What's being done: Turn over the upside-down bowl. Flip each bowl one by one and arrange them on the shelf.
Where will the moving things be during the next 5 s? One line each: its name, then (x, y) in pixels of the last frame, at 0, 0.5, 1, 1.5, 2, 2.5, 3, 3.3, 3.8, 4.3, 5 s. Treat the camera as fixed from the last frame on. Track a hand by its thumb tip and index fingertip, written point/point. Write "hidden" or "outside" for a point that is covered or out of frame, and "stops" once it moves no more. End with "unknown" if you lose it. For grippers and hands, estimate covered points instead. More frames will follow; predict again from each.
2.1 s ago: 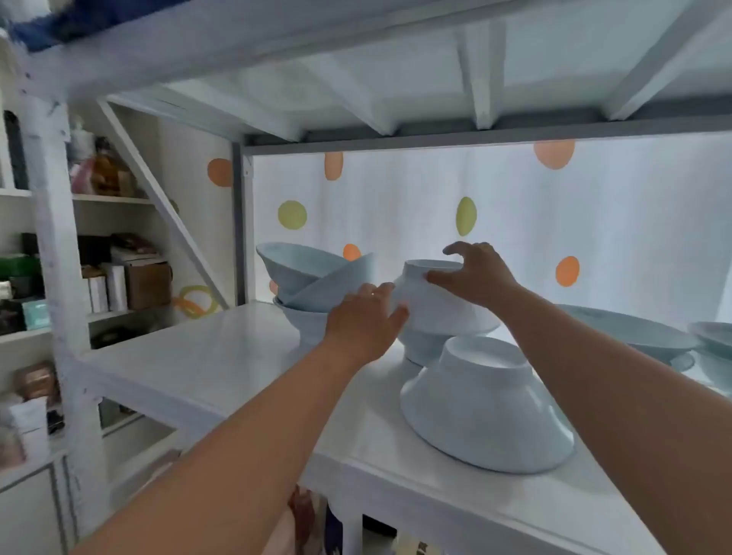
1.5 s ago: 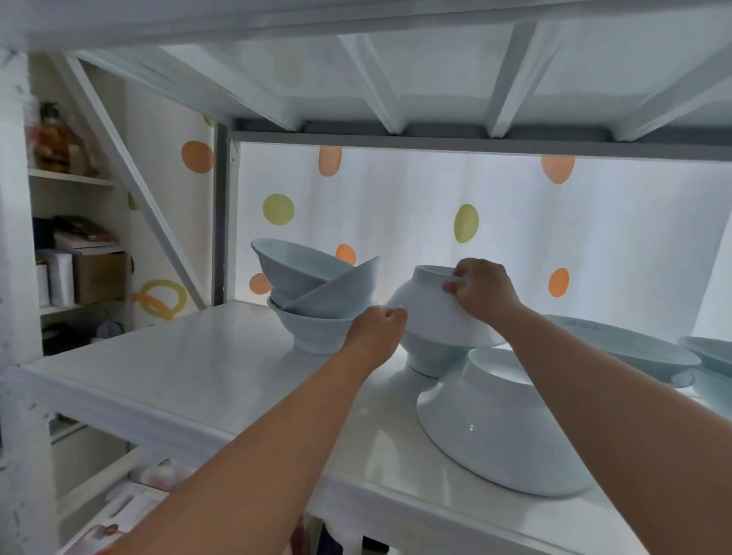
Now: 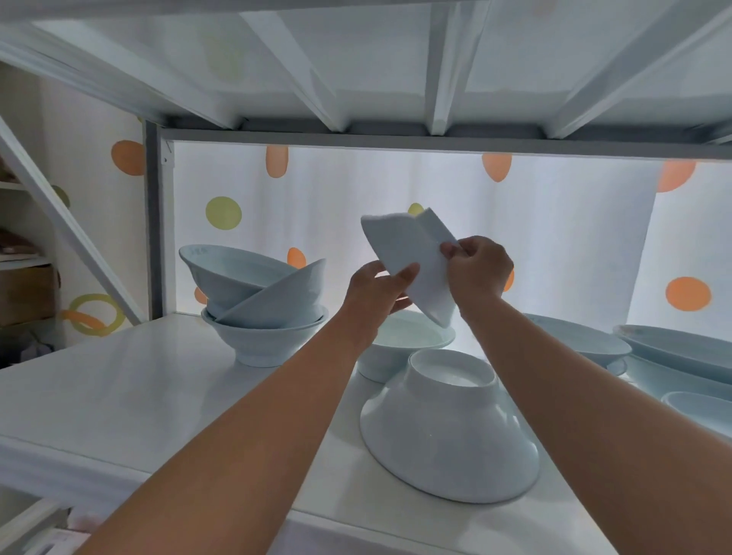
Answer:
pale blue ceramic bowl: (414, 257) (426, 238) (420, 276) (406, 304) (404, 322) (403, 322) (402, 317) (388, 317) stops
pale blue ceramic bowl: (450, 427) (450, 427) (450, 427) (450, 427) (450, 427) (450, 427) (450, 427) (450, 427) (448, 421) (478, 415) (509, 364)
left hand: (416, 267)/(407, 265) (407, 267)/(403, 262) (379, 282)/(398, 275) (368, 309)/(387, 311) (364, 320)/(381, 324) (368, 332)/(384, 329) (369, 337)/(387, 326) (391, 351)/(411, 334) (404, 391)/(401, 377) (458, 362)/(410, 345) (564, 343)/(533, 318)
right hand: (449, 243)/(450, 249) (442, 266)/(451, 266) (449, 286)/(446, 259) (447, 312)/(442, 318) (441, 326)/(438, 333) (438, 329)/(426, 325) (437, 335)/(424, 322) (422, 345)/(433, 314) (410, 382)/(439, 341) (501, 352)/(519, 321) (555, 405)/(637, 309)

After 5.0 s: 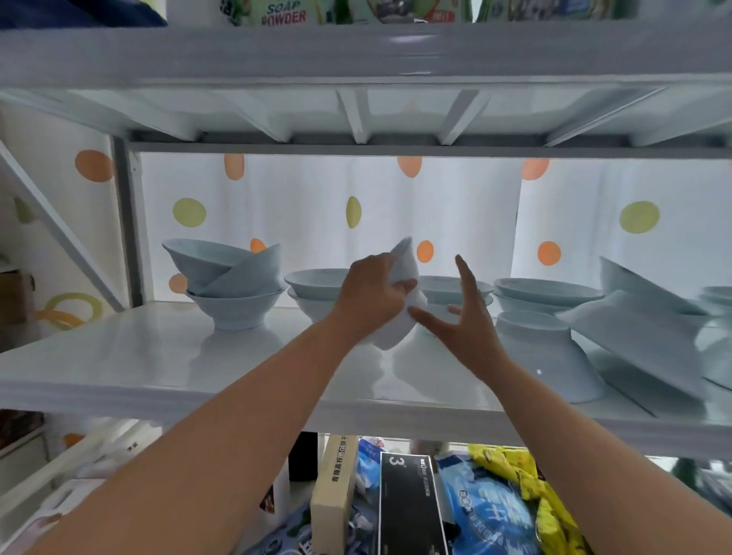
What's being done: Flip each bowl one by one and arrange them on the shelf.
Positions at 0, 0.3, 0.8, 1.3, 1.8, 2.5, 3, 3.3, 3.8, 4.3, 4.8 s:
pale blue ceramic bowl: (396, 295) (373, 323) (377, 330) (374, 331) stops
pale blue ceramic bowl: (640, 340) (640, 340) (640, 340) (640, 340) (640, 340) (644, 316) (678, 322) (680, 338) (652, 349) (680, 349) (680, 349)
pale blue ceramic bowl: (543, 355) (543, 355) (543, 355) (543, 355) (543, 355) (543, 355) (543, 355) (543, 355) (536, 362) (536, 364) (517, 362)
left hand: (410, 273)/(400, 264) (429, 320)/(432, 302) (414, 347)/(426, 330) (440, 338)/(431, 316) (549, 336)/(540, 316) (597, 314)/(594, 294) (612, 319)/(601, 289) (594, 322)/(580, 299) (573, 332)/(555, 320) (569, 329)/(549, 329) (546, 326)/(532, 333)
right hand: (410, 309)/(456, 254) (415, 340)/(418, 287) (407, 356)/(424, 336) (442, 362)/(441, 320) (568, 342)/(584, 289) (627, 338)/(642, 294) (730, 286)/(705, 295) outside/(710, 323) outside/(705, 351) (712, 338)/outside (570, 358)/(575, 330)

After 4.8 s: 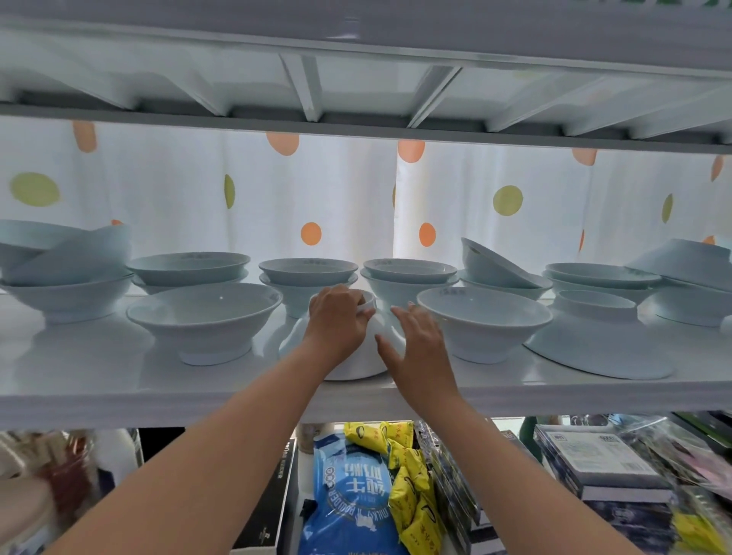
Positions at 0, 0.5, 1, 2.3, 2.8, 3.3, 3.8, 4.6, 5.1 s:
pale blue ceramic bowl: (347, 340) (361, 317) (357, 276) (357, 316) (353, 319) (333, 319) stops
pale blue ceramic bowl: (598, 335) (598, 335) (598, 335) (598, 335) (598, 335) (598, 335) (598, 335) (592, 337) (613, 322)
left hand: (369, 303)/(360, 311) (352, 275)/(346, 285) (333, 273)/(326, 276) (302, 307)/(317, 321) (310, 306)/(288, 321) (437, 313)/(437, 314) (510, 287)/(510, 291) (627, 300)/(623, 304) (630, 301)/(601, 321)
right hand: (379, 333)/(393, 306) (364, 313)/(375, 314) (360, 278)/(360, 259) (348, 344)/(343, 332) (359, 346)/(346, 307) (493, 335)/(471, 297) (568, 307)/(552, 287) (605, 306)/(621, 317) (666, 283)/(670, 296)

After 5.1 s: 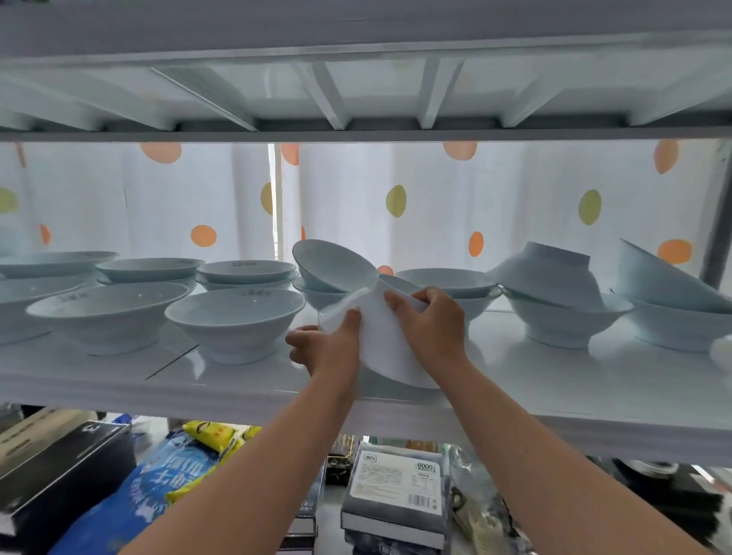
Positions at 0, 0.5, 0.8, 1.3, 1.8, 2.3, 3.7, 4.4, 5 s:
pale blue ceramic bowl: (383, 332) (387, 309) (386, 299) (389, 320) (365, 323) (365, 323) (375, 332) stops
pale blue ceramic bowl: (549, 276) (549, 276) (549, 276) (549, 276) (549, 276) (549, 276) (533, 273) (548, 253) (568, 250)
left hand: (354, 308)/(319, 328) (366, 267)/(365, 265) (383, 263)/(378, 252) (412, 334)/(418, 322) (393, 351)/(406, 334) (406, 348)/(407, 331) (546, 290)/(535, 273) (557, 275)/(543, 261) (592, 282)/(576, 277)
right hand: (388, 288)/(406, 304) (405, 274)/(426, 283) (402, 304)/(454, 268) (396, 362)/(438, 284) (393, 365)/(425, 338) (398, 368)/(426, 337) (527, 303)/(539, 243) (546, 281)/(566, 237) (623, 227)/(617, 235)

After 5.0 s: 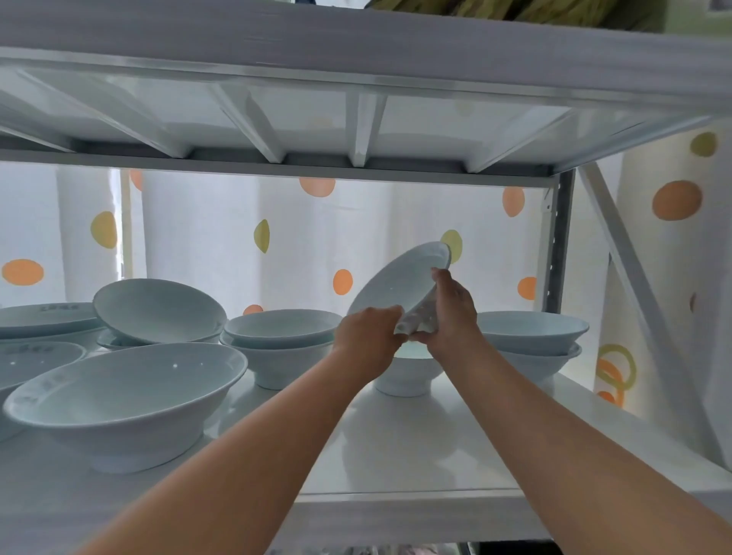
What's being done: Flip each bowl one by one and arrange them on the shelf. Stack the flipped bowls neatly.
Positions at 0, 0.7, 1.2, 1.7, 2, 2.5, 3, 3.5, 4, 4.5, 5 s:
pale blue ceramic bowl: (403, 292) (410, 321) (407, 332) (407, 336) (409, 336) (403, 336) stops
pale blue ceramic bowl: (159, 311) (159, 311) (159, 311) (159, 311) (159, 311) (159, 311) (159, 311) (159, 311) (159, 311) (159, 311) (139, 313)
left hand: (406, 328)/(395, 323) (387, 333)/(403, 336) (397, 342)/(403, 339) (416, 351)/(404, 348) (405, 353)/(396, 333) (384, 353)/(379, 339) (334, 363)/(335, 346) outside/(12, 370) outside/(9, 344) outside/(8, 297) (78, 295)/(113, 285)
right hand: (431, 271)/(437, 278) (453, 316)/(449, 328) (452, 324)/(455, 341) (452, 327)/(453, 332) (452, 327)/(446, 334) (447, 336)/(446, 328) (361, 331)/(370, 320) outside/(41, 412) (35, 364)/(69, 349) (68, 316)/(92, 297) (100, 333)/(114, 325)

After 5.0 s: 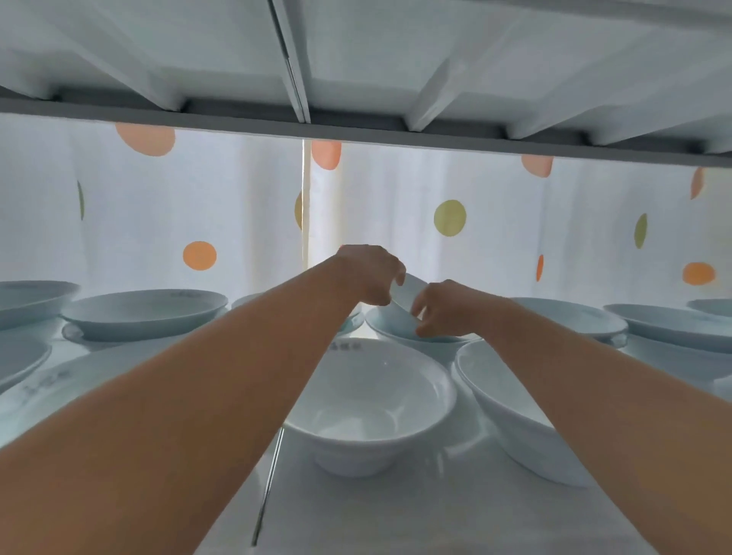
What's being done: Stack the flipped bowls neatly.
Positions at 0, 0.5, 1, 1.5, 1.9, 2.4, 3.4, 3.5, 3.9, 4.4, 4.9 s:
pale blue ceramic bowl: (406, 306) (413, 320) (416, 317) (295, 323) hidden hidden hidden hidden hidden hidden hidden
left hand: (385, 289)/(402, 277) (392, 302)/(387, 300) (397, 321)/(400, 319) (255, 325)/(262, 313) outside outside outside outside outside outside outside
right hand: (417, 330)/(411, 320) (439, 314)/(434, 322) (442, 326)/(426, 334) (321, 316)/(308, 298) outside outside outside outside outside outside outside

